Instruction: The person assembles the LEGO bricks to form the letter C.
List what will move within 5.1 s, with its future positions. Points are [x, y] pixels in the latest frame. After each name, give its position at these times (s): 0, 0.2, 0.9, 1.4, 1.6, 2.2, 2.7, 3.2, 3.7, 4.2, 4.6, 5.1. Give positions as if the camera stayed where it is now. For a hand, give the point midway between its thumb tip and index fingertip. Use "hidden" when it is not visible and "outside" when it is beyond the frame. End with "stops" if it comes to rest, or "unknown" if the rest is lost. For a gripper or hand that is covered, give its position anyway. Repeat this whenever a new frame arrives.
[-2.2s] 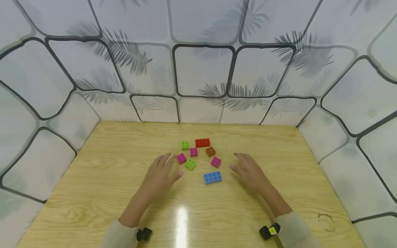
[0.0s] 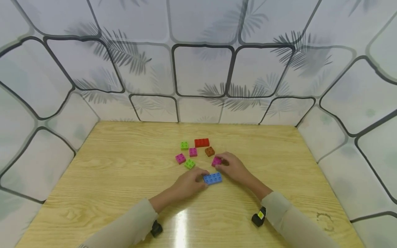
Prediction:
long blue LEGO brick: [213, 178] [212, 179] [210, 182] [208, 184] stops
square pink LEGO brick: [216, 162] [217, 163] [221, 169] [221, 175] [221, 178] [217, 182] stops
right hand: [215, 161] [216, 161] [219, 168] [219, 175] [219, 177] [215, 181] stops

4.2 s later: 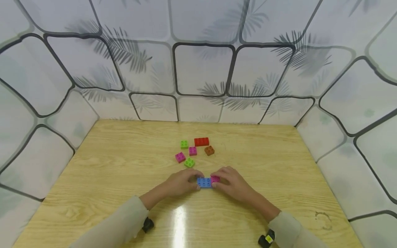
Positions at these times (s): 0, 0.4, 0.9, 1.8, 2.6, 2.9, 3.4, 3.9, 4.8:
square green LEGO brick: [190, 163] [190, 163] [190, 163] [190, 163] [190, 163] [190, 163] [192, 165] [193, 166] [197, 175]
left hand: [203, 182] [202, 182] [202, 182] [192, 162] [192, 163] [193, 163] [193, 164] [195, 165] [198, 175]

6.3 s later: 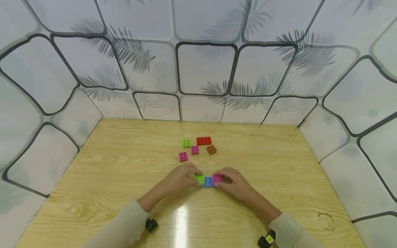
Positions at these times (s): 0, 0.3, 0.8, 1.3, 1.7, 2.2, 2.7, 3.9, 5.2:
left hand: [202, 179] [202, 179] [202, 179] [201, 178] [201, 179] [202, 178] [202, 178] [194, 166] [185, 155]

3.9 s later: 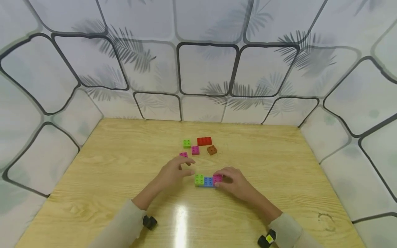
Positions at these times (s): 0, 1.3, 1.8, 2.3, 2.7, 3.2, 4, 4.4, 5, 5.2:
square pink LEGO brick: [184, 155] [184, 157] [184, 157] [185, 158] [190, 164] [196, 171] [199, 176] stops
left hand: [195, 167] [186, 156] [185, 156] [188, 158] [192, 163] [198, 172] [201, 176] stops

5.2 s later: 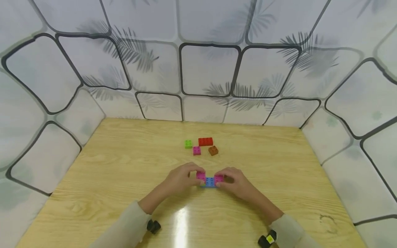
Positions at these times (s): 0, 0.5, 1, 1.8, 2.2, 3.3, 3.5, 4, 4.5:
left hand: [205, 177] [205, 176] [205, 177] [205, 174] [193, 157] [189, 142] stops

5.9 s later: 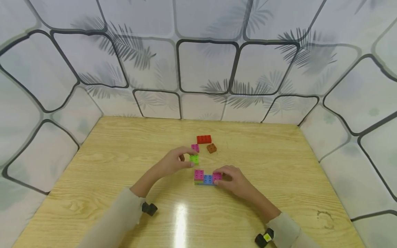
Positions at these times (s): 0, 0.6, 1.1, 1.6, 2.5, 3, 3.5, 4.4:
square green LEGO brick: [194, 160] [197, 169] [199, 172] stops
left hand: [196, 159] [198, 169] [202, 171] [203, 173] [202, 171] [202, 172] [202, 169] [192, 145]

